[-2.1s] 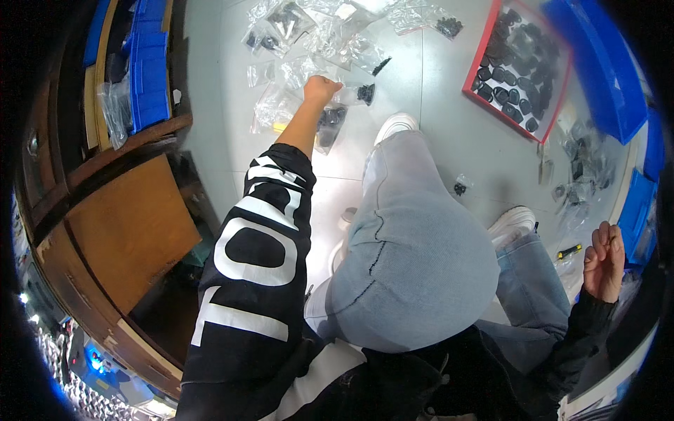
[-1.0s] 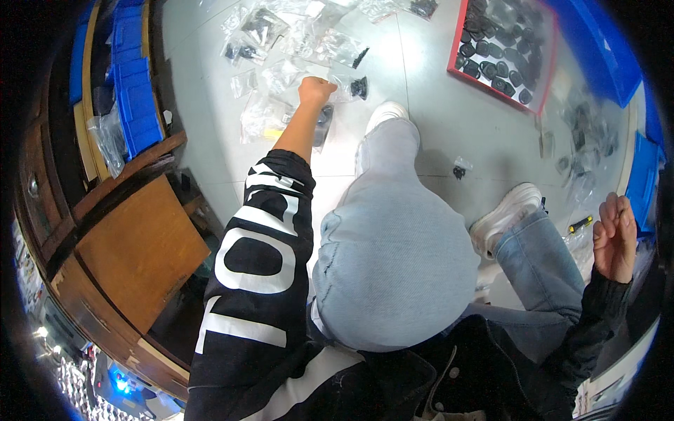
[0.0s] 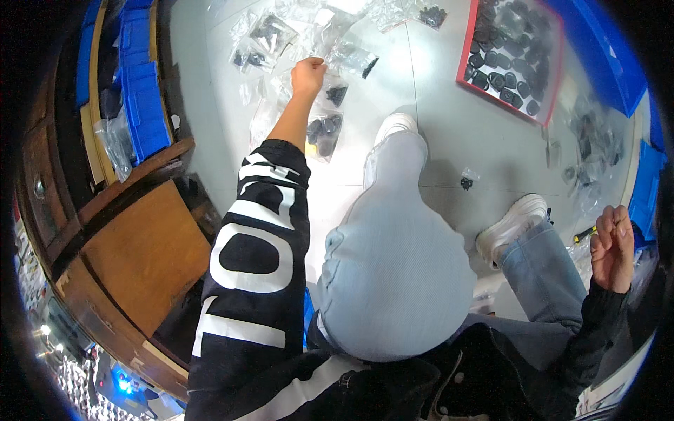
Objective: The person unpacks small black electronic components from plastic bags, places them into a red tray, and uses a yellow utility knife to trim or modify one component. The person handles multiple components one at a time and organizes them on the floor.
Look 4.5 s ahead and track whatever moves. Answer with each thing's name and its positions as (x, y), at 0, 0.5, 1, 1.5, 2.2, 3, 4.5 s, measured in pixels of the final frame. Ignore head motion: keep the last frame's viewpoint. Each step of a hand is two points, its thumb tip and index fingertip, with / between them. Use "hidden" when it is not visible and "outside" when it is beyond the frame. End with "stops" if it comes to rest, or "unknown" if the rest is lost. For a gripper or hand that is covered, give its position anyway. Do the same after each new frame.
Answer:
small clear bag with a thin row of black parts: (360, 62) (360, 62) (410, 84) hidden hidden (345, 53) (345, 53)
clear zip bag: (553, 152) (553, 152) (553, 152) (553, 152) (553, 152) (546, 151) (653, 232)
black oval key fob: hidden hidden hidden hidden hidden (546, 152) (658, 224)
left hand: (325, 65)/(320, 61) (336, 59)/(332, 57) (396, 92)/(401, 88) (432, 127)/(445, 124) (431, 121)/(441, 114) (285, 61)/(277, 52) (655, 256)/(651, 235)
right hand: (619, 225)/(615, 221) (613, 218)/(608, 223) (486, 131)/(482, 130) (448, 113)/(451, 108) (448, 115)/(447, 113) (541, 159)/(555, 154) unknown

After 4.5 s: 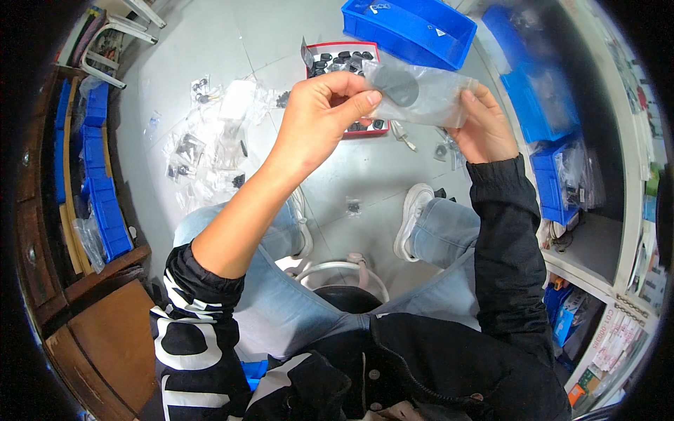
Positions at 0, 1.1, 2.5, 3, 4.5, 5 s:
clear zip bag: (418, 95) (432, 88) hidden (470, 88) (356, 186) (356, 235)
black oval key fob: (396, 85) (412, 96) hidden (465, 90) (355, 186) hidden
left hand: (379, 95)/(378, 95) (364, 101)/(383, 94) (462, 92)/(460, 97) (506, 99)/(507, 100) (367, 216)/(367, 207) (351, 265)/(353, 260)
right hand: (468, 96)/(460, 81) (486, 103)/(494, 96) (490, 95)/(469, 81) (529, 86)/(522, 83) (366, 211)/(372, 218) (354, 260)/(354, 271)

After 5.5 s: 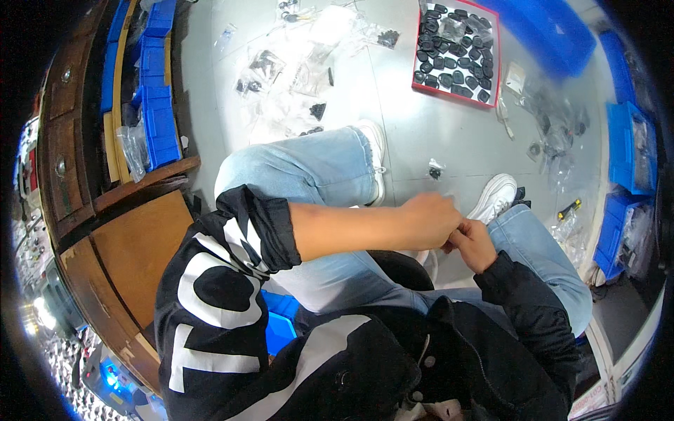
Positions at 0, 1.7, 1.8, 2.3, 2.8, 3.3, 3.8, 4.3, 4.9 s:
clear zip bag: (451, 202) (464, 168) (470, 163) (450, 95) (405, 6) outside outside (595, 68) hidden
black oval key fob: hidden hidden hidden hidden hidden hidden hidden (506, 86) (487, 85)
left hand: (443, 232)/(440, 232) (450, 175)/(450, 165) (454, 164)/(458, 154) (427, 37)/(452, 24) outside outside outside (476, 23)/(534, 56) (501, 55)/(536, 52)
right hand: (448, 229)/(439, 232) (465, 183)/(469, 187) (463, 174)/(469, 182) (440, 60)/(442, 62) outside outside outside unknown

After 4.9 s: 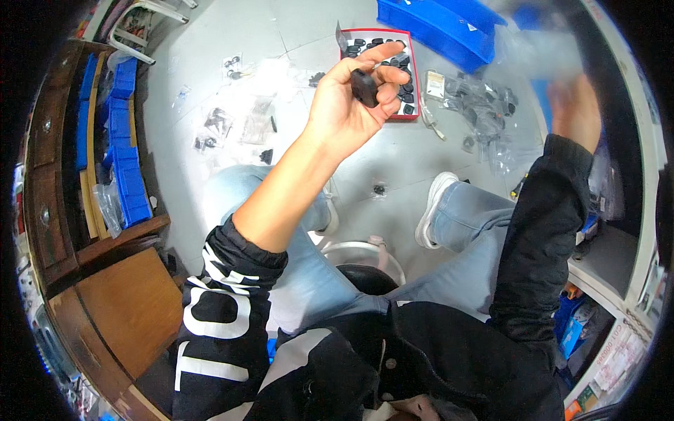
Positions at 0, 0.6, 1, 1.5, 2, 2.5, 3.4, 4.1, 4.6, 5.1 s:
clear zip bag: (539, 53) (540, 57) (599, 121) hidden hidden hidden hidden hidden hidden hidden
black oval key fob: (364, 87) (354, 96) (347, 105) (339, 128) (162, 98) (226, 237) (267, 134) (260, 81) (256, 38) (242, 127)
clear bag with white label: hidden hidden hidden hidden hidden (249, 103) (249, 103) (253, 99) (260, 93) (268, 88)
left hand: (366, 61)/(398, 48) (368, 54)/(409, 51) (346, 82)/(373, 87) (332, 108)/(348, 111) (148, 97)/(160, 89) (214, 227)/(217, 225) (270, 129)/(267, 130) (256, 108)/(255, 113) (246, 30)/(249, 33) (259, 120)/(250, 119)
right hand: (580, 76)/(573, 71) (579, 76)/(574, 73) (616, 162)/(611, 152) (514, 259)/(510, 256) (553, 227)/(552, 223) (557, 194)/(562, 179) (573, 206)/(573, 205) (579, 217)/(579, 215) (579, 214)/(578, 213) (575, 214)/(573, 214)

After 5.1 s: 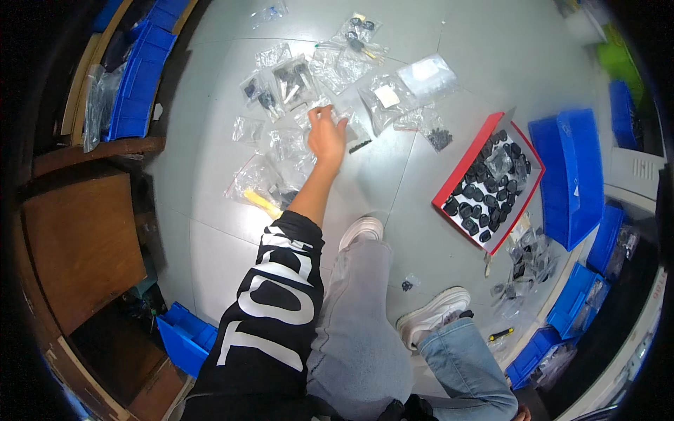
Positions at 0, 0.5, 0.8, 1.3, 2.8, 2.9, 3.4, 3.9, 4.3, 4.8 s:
small clear bag with a thin row of black parts: (356, 136) (391, 149) (383, 159) stops
black oval key fob: (319, 115) (374, 153) (364, 160) hidden hidden hidden (317, 140) (415, 356) (405, 352) (392, 346)
clear plastic bag with printed text: (330, 126) (330, 126) (330, 126) (328, 125) (337, 133) (339, 135) (355, 123) (437, 330) (428, 331) (413, 323)
left hand: (346, 124)/(336, 113) (389, 156)/(384, 156) (371, 159)/(367, 155) (337, 150)/(334, 145) (310, 134)/(306, 129) (310, 135)/(304, 130) (354, 143)/(349, 142) (427, 367)/(422, 364) (417, 358)/(415, 355) (399, 355)/(394, 352)
right hand: (522, 412)/(520, 408) (524, 409)/(524, 405) (523, 407)/(524, 403) (529, 406)/(530, 403) (527, 415)/(526, 409) (526, 417)/(524, 410) (506, 355)/(511, 340) (436, 360)/(427, 348) (419, 362)/(412, 352) (405, 357)/(403, 349)

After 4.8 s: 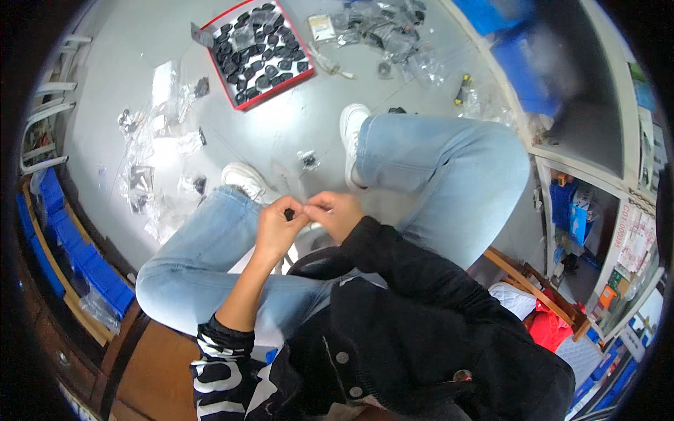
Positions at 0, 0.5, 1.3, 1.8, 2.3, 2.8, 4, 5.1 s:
black oval key fob: (289, 214) (296, 212) (309, 208) (263, 181) (255, 132) hidden hidden hidden
clear plastic bag with printed text: (290, 181) (302, 221) (314, 197) (271, 175) (261, 149) (253, 128) (249, 124) (256, 125)
small clear bag with dark key shell: (263, 18) (263, 18) (263, 18) (263, 18) (263, 18) (270, 22) (272, 29) (264, 73)
left hand: (309, 212)/(302, 216) (280, 230)/(273, 234) (288, 217)/(291, 197) (240, 181)/(237, 174) (247, 139)/(256, 131) (233, 137)/(241, 129) (230, 134)/(238, 128) (235, 134)/(244, 127)
right hand: (306, 209)/(308, 205) (317, 226)/(324, 223) (317, 213)/(325, 212) (285, 178)/(296, 179) (270, 41)/(271, 31) (254, 51)/(249, 38) (249, 59)/(244, 44) (268, 78)/(257, 63)

